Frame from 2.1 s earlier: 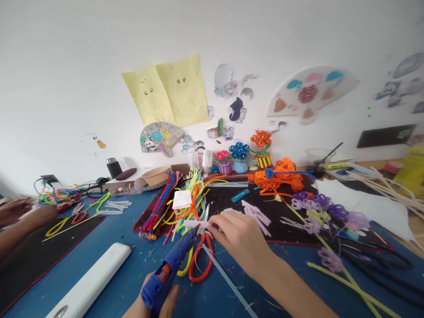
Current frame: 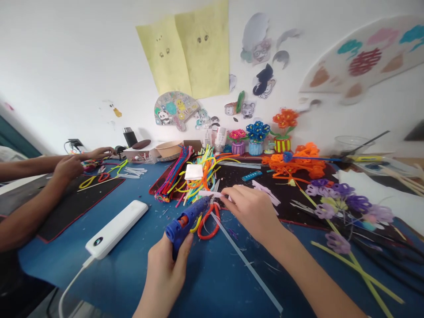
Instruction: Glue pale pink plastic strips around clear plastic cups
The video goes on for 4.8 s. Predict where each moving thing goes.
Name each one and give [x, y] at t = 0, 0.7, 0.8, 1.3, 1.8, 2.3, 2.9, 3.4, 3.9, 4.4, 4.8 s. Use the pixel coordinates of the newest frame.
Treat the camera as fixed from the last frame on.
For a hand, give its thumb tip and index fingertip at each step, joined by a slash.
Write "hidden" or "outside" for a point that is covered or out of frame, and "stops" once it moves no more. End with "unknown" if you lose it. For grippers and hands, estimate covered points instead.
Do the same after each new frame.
blue hot glue gun: [185, 222] [181, 220] [181, 220] [180, 221] [180, 228] [178, 228] [186, 226] [184, 226] [186, 225] [177, 224] [179, 227]
left hand: [188, 234]/[189, 228] [185, 234]/[183, 227] [185, 234]/[183, 230] [183, 234]/[179, 241] [176, 238]/[175, 227] [183, 237]/[180, 231] [181, 239]/[179, 228] [187, 237]/[184, 230] [188, 238]/[186, 228] [182, 236]/[178, 229] [186, 239]/[182, 232]

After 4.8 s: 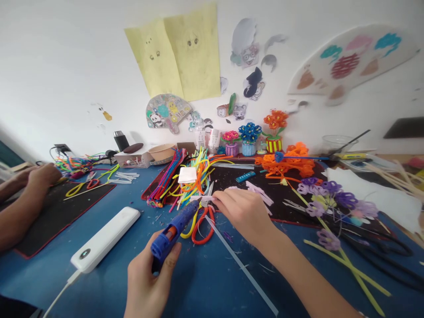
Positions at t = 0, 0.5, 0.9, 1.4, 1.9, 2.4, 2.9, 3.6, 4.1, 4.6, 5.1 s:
blue hot glue gun: [170, 235] [163, 234] [173, 235] [160, 234] [152, 235] [156, 209] [156, 209] [156, 209] [156, 209] [156, 209] hidden
pale pink strip: [203, 198] [203, 197] [202, 198] [203, 196] [218, 181] [271, 187] [273, 161] [284, 135] [276, 139] [298, 141] [261, 164]
clear plastic cup with pink strips: hidden hidden hidden hidden [232, 202] [235, 196] [222, 159] [231, 181] [237, 175] [237, 175] [231, 170]
left hand: [178, 247]/[174, 239] [173, 244]/[167, 238] [181, 246]/[177, 238] [165, 244]/[160, 235] [141, 248]/[141, 239] [210, 203]/[229, 194] [216, 169]/[216, 170] [226, 190]/[233, 190] [294, 163]/[294, 182] [253, 222]/[270, 221] [223, 175]/[225, 177]
right hand: [217, 196]/[217, 200] [219, 195]/[217, 199] [218, 196]/[216, 200] [219, 194]/[218, 198] [233, 183]/[232, 186] [287, 193]/[284, 196] [294, 164]/[293, 171] [308, 137]/[306, 142] [306, 141]/[300, 146] [323, 143]/[319, 151] [283, 166]/[278, 171]

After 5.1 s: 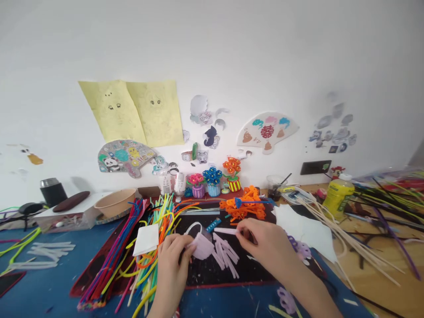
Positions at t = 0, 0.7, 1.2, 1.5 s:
pale pink strip: [226, 231] [222, 235] [220, 238] [217, 244]
left hand: [191, 245]/[194, 245] [187, 251]/[192, 247] [192, 254]/[200, 249] [198, 257]/[207, 251]
right hand: [243, 232]/[241, 237] [237, 235]/[236, 243] [229, 238]/[228, 246] [229, 239]/[227, 246]

